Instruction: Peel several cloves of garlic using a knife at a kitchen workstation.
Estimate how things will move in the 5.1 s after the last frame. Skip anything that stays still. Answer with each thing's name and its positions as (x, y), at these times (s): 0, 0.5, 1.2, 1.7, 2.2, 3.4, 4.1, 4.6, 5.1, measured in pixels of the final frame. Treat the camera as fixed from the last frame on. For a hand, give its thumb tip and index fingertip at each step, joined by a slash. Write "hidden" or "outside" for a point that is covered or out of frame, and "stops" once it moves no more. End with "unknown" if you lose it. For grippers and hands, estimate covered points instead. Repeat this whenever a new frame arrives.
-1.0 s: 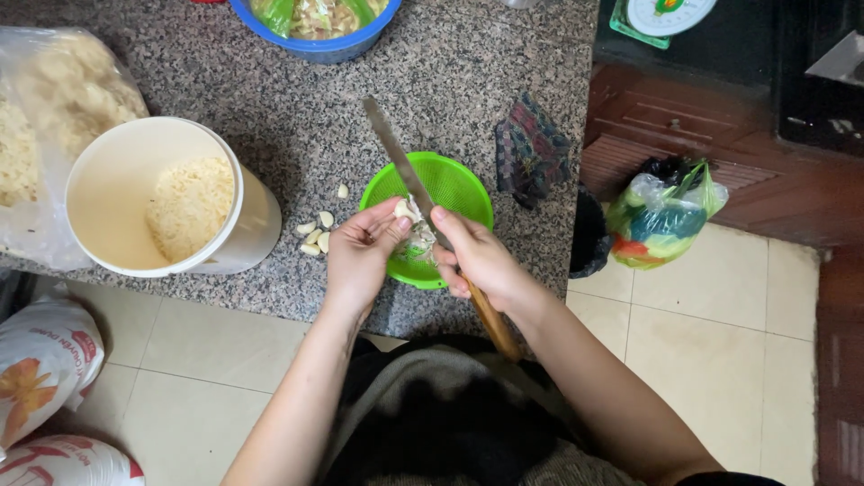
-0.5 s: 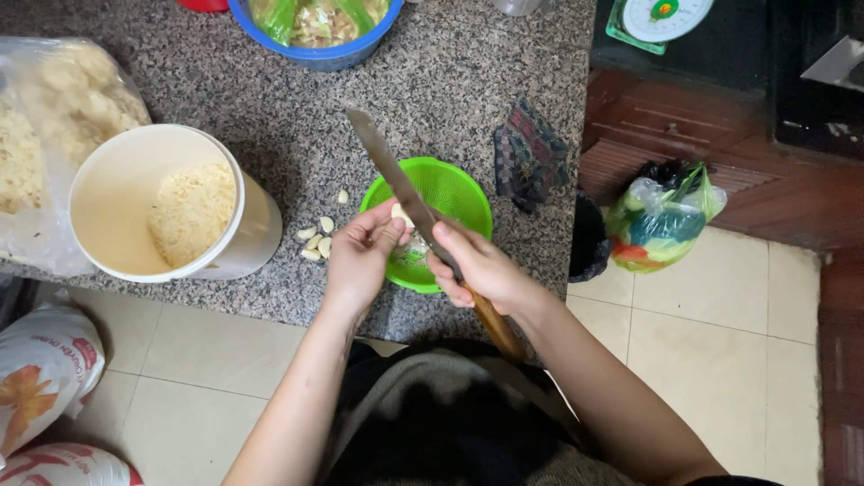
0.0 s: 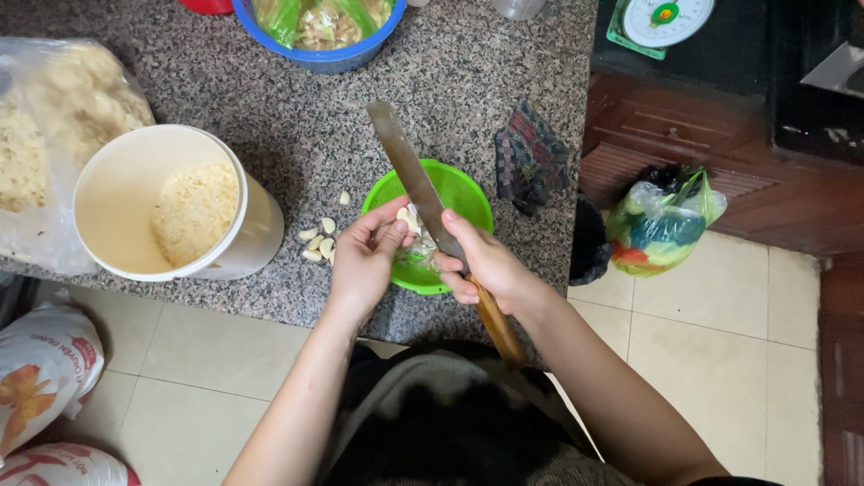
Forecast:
long knife with wooden handle: (447, 239) (466, 233) (442, 242) (463, 247) (474, 250) (469, 246) (456, 252) (469, 243) (471, 243)
large garlic clove: (406, 216) (380, 205) (406, 215) (393, 210) (327, 220) hidden hidden hidden hidden
small garlic clove: hidden hidden hidden hidden hidden (436, 224) (420, 222) (412, 218) (423, 223)
left hand: (405, 226)/(408, 204) (385, 210)/(381, 193) (396, 220)/(398, 210) (380, 220)/(398, 214) (326, 219)/(322, 213) (435, 231)/(433, 221) (424, 232)/(428, 219) (416, 226)/(413, 212) (416, 231)/(420, 214)
right hand: (451, 213)/(450, 258) (464, 199)/(457, 233) (445, 227)/(436, 250) (460, 212)/(454, 244) (466, 218)/(452, 235) (473, 229)/(469, 257) (460, 239)/(437, 227) (470, 218)/(452, 218) (476, 218)/(469, 258)

